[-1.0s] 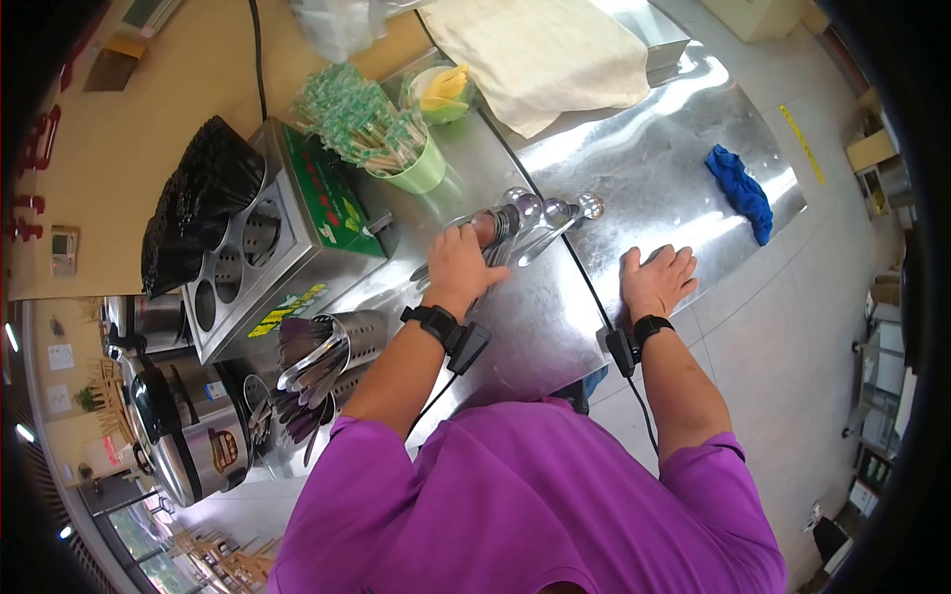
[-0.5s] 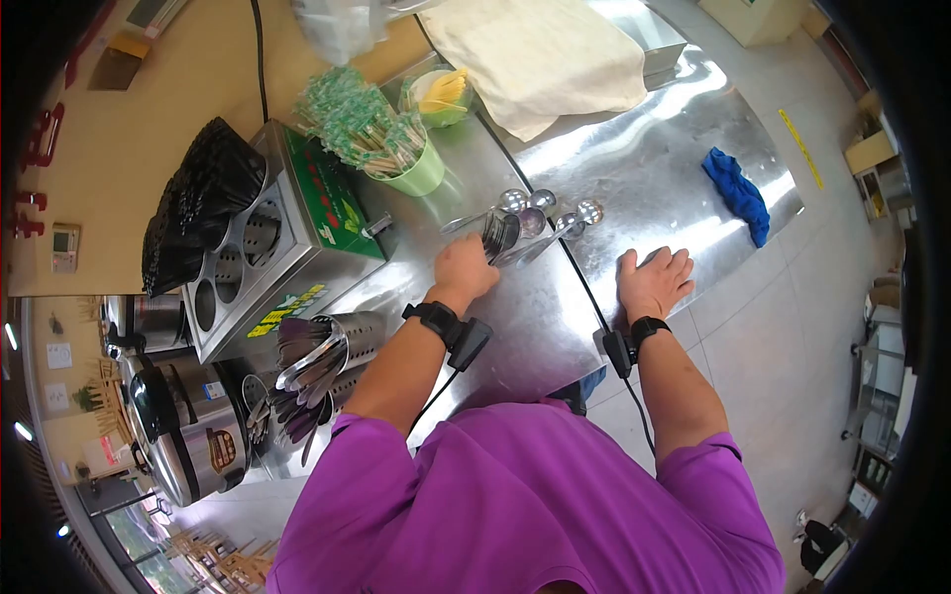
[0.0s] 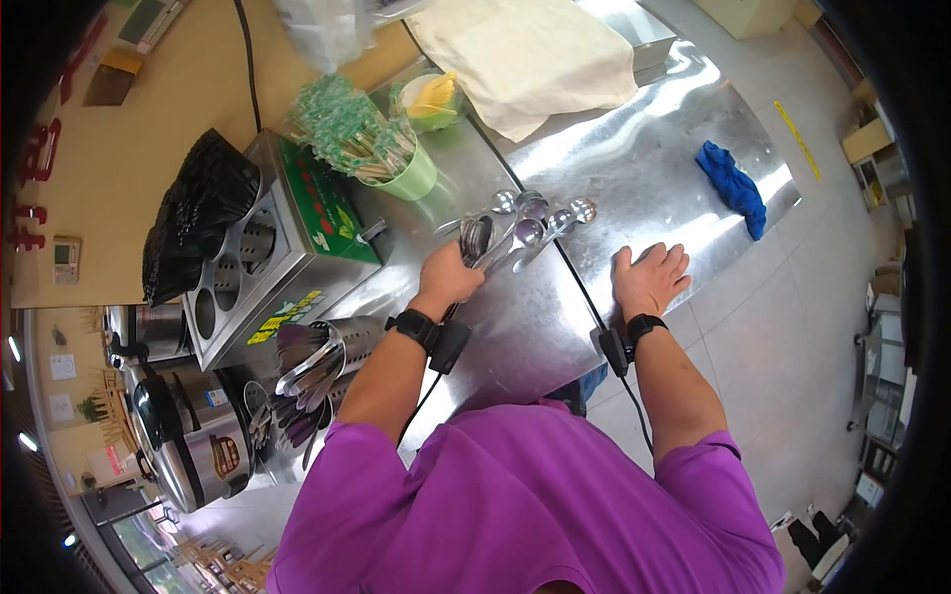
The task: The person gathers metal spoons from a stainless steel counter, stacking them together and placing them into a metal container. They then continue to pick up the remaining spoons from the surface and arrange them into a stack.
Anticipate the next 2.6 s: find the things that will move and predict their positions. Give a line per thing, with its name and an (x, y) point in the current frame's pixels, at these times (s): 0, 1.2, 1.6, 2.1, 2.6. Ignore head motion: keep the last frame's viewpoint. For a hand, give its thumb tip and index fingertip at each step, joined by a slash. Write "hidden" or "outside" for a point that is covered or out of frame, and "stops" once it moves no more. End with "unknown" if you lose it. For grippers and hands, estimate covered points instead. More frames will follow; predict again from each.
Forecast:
stack of metal spoons: (473, 241) (464, 244) (533, 215) (530, 218) (529, 232)
left hand: (478, 271)/(467, 253) (476, 263)/(468, 249) (526, 233)/(518, 216) (523, 252)/(517, 223) (519, 276)/(511, 226)

